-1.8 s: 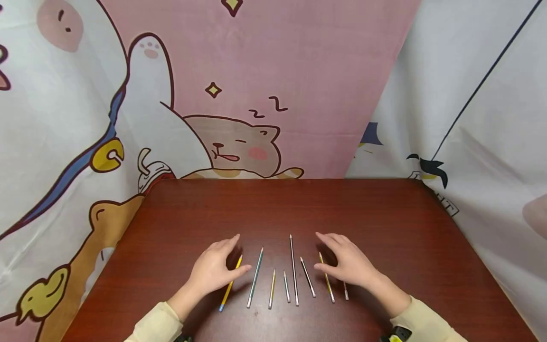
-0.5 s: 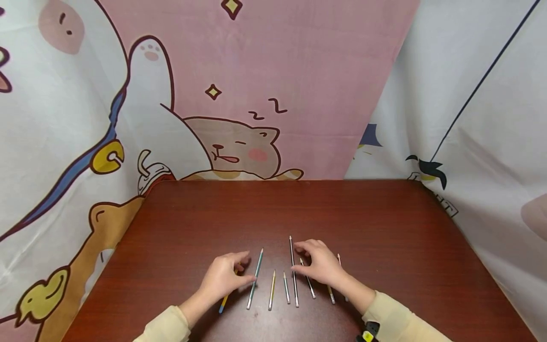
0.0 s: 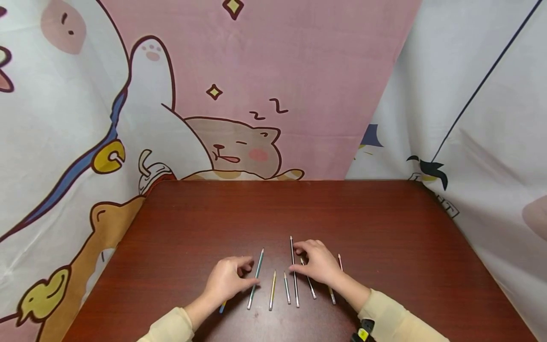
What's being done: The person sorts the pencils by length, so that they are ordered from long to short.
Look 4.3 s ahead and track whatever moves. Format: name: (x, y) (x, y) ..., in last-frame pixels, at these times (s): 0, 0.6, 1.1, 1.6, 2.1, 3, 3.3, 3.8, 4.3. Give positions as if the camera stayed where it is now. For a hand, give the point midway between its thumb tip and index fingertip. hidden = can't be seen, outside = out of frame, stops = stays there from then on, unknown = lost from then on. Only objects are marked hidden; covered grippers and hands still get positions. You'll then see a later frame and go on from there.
long black pencil: (294, 272) (294, 272) (292, 270) (293, 267) (293, 265) (293, 263) (293, 263) (292, 260) (285, 248)
teal pencil: (256, 278) (256, 278) (256, 278) (256, 276) (256, 275) (256, 274) (256, 273) (254, 270) (249, 262)
left hand: (261, 271) (264, 274) (266, 275) (266, 275) (265, 272) (263, 270) (263, 270) (260, 267) (254, 260)
right hand: (298, 259) (297, 258) (296, 257) (295, 254) (295, 252) (295, 251) (296, 251) (294, 247) (289, 236)

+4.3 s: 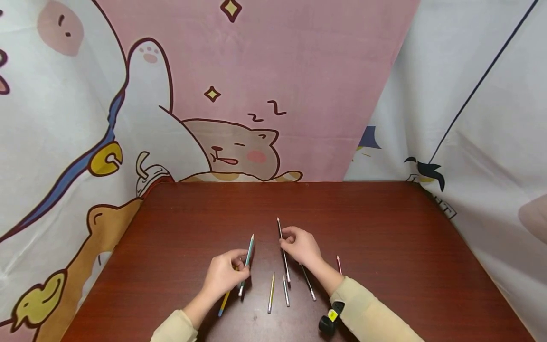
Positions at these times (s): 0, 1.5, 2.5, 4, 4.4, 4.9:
long black pencil: (284, 250) (259, 234) (254, 235) stops
teal pencil: (247, 264) (228, 261) (227, 260) (234, 255) (237, 252) (243, 249)
left hand: (253, 262) (233, 259) (233, 257) (239, 253) (243, 250) (249, 247)
right hand: (287, 237) (265, 223) (260, 224) (258, 222) (259, 223) (266, 229)

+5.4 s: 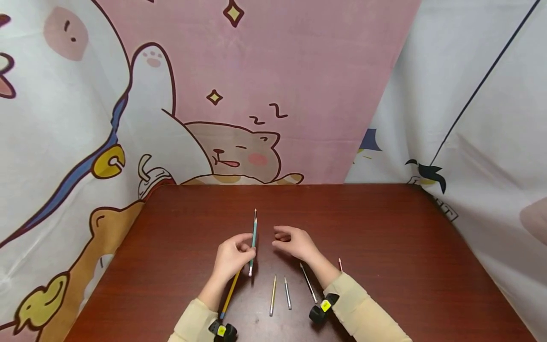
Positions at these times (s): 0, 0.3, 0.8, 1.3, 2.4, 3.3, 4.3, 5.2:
teal pencil: (253, 247) (257, 243) (262, 236) stops
left hand: (259, 245) (263, 241) (267, 234) (268, 233) (270, 238) (269, 236) (254, 250) (240, 267)
right hand: (279, 237) (284, 239) (292, 239) (299, 238) (303, 236) (303, 238) (322, 251) (337, 267)

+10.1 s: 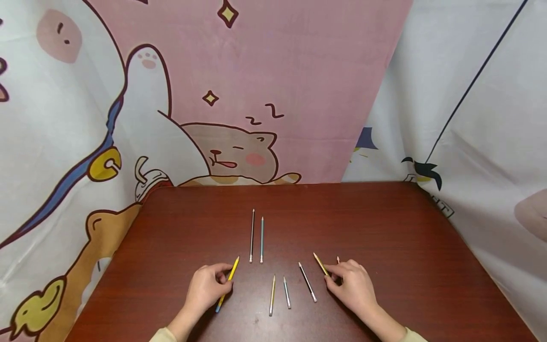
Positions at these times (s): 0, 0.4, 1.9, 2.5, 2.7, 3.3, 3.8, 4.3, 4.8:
yellow pencil with blue end: (228, 284) (227, 282) (259, 251) (271, 243) stops
thin yellow striped pencil: (327, 276) (326, 271) (317, 256) (312, 250) (312, 249) (311, 246) (310, 245) (304, 242) (297, 241)
left hand: (237, 277) (235, 276) (265, 244) (277, 237) stops
right hand: (332, 274) (332, 270) (324, 255) (319, 249) (318, 248) (318, 245) (317, 243) (311, 239) (304, 239)

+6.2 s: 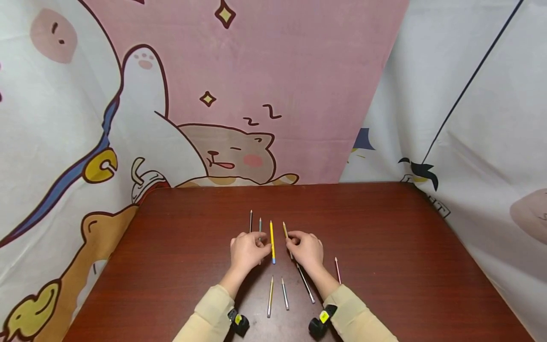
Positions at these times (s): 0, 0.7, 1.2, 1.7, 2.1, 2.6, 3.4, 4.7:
left hand: (274, 240) (272, 244) (273, 247) (275, 250) (284, 257) (298, 269) (309, 276) (313, 279)
right hand: (294, 238) (292, 238) (291, 238) (292, 239) (298, 244) (313, 250) (335, 262) (343, 273)

